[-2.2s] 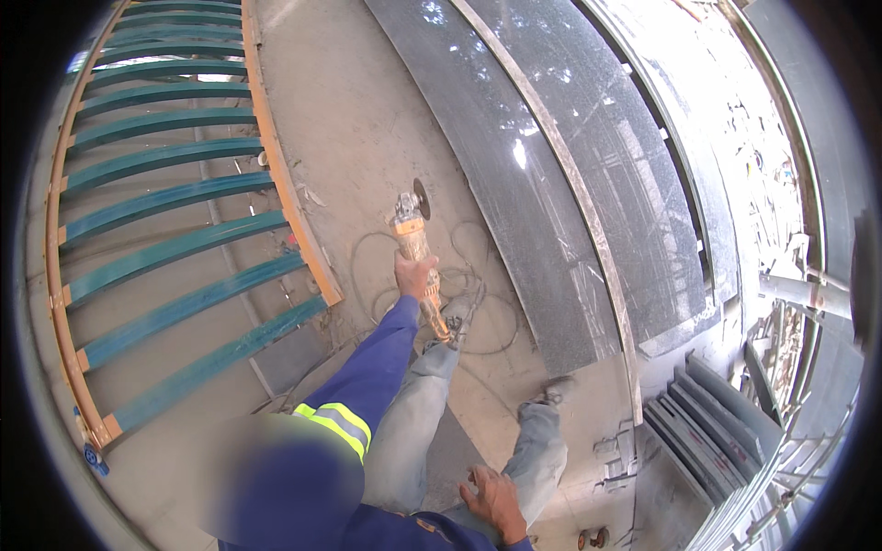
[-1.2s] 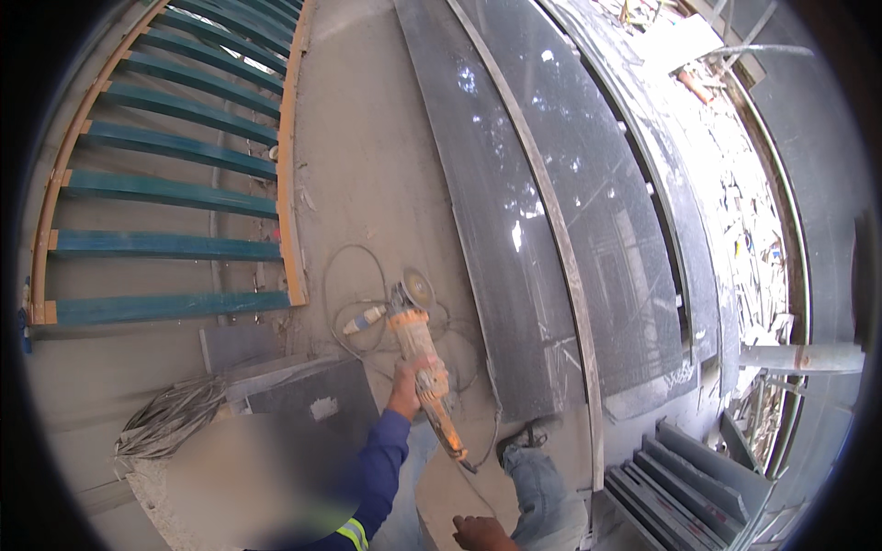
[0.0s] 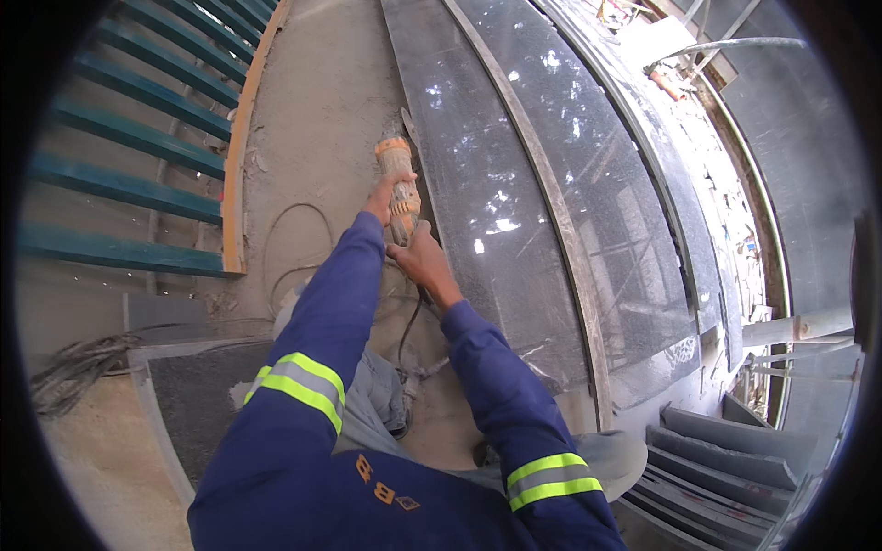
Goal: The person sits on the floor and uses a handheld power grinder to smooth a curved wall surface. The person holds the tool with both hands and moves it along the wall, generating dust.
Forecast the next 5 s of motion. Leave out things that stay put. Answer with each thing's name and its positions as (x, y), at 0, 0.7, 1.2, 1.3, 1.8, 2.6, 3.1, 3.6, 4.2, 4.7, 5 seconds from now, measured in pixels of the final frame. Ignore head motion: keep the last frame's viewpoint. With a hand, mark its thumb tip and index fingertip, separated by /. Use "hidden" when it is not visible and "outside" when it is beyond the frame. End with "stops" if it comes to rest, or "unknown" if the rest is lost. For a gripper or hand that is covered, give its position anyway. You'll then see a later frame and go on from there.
large orange angle grinder: (402, 193) (393, 167) (398, 172) (396, 173) (408, 173) (404, 173) (405, 176) stops
left hand: (409, 174)/(408, 179) (410, 157)/(406, 159) (408, 161)/(406, 166) (408, 161)/(406, 166) (420, 164)/(417, 168) (418, 165)/(415, 169) (419, 169)/(414, 173) stops
right hand: (384, 246)/(416, 237) (398, 225)/(421, 210) (395, 219)/(416, 213) (394, 218)/(414, 212) (400, 218)/(421, 213) (402, 221)/(422, 214) (400, 227)/(422, 219) (400, 223)/(419, 215) (400, 226)/(420, 217) stops

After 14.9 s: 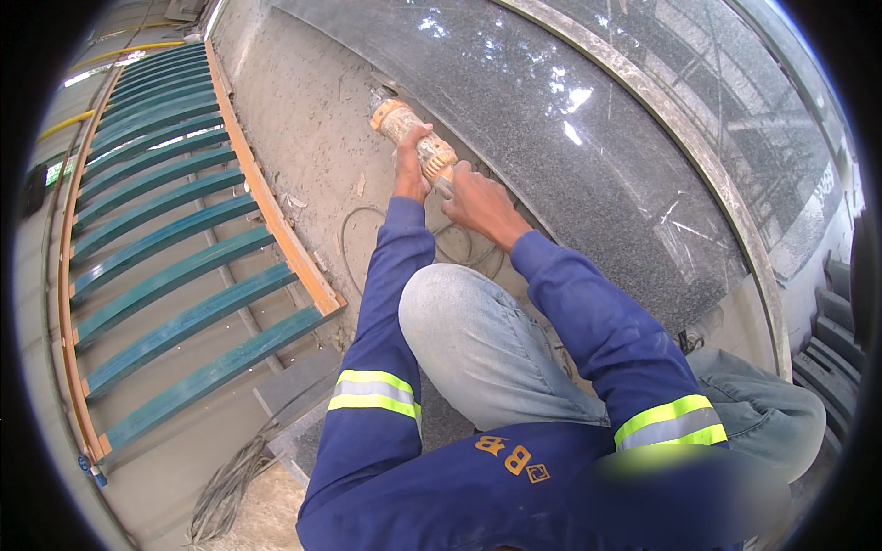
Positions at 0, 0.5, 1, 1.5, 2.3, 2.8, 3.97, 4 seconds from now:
large orange angle grinder: (419, 139) (424, 146) (424, 144) (424, 143) (425, 144) (429, 148) (432, 157) (431, 158)
left hand: (426, 127)/(429, 130) (430, 133)/(433, 136) (431, 132)/(433, 135) (432, 132)/(433, 134) (434, 134)/(436, 135) (436, 137)/(438, 139) (439, 144)/(442, 146) (438, 144)/(441, 146)
right hand: (454, 202)/(465, 184) (458, 211)/(472, 190) (456, 211)/(472, 188) (460, 209)/(474, 188) (462, 209)/(475, 187) (464, 216)/(479, 194) (470, 222)/(481, 203) (468, 222)/(481, 203)

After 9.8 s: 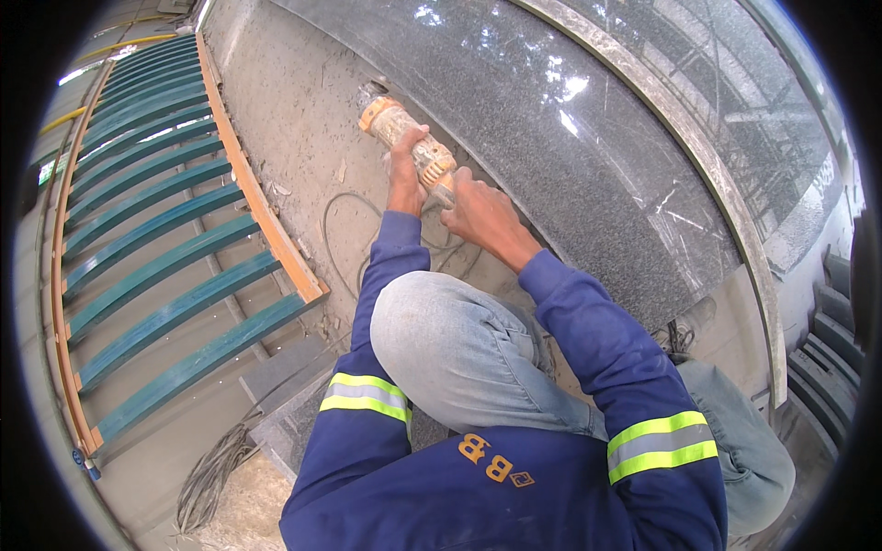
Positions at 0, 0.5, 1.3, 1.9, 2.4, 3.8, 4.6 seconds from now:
left hand: (421, 129)/(422, 131) (424, 129)/(426, 132) (425, 130)/(427, 134) (430, 134)/(432, 135) (432, 134)/(432, 138) (430, 131)/(428, 135) (437, 140)/(436, 144)

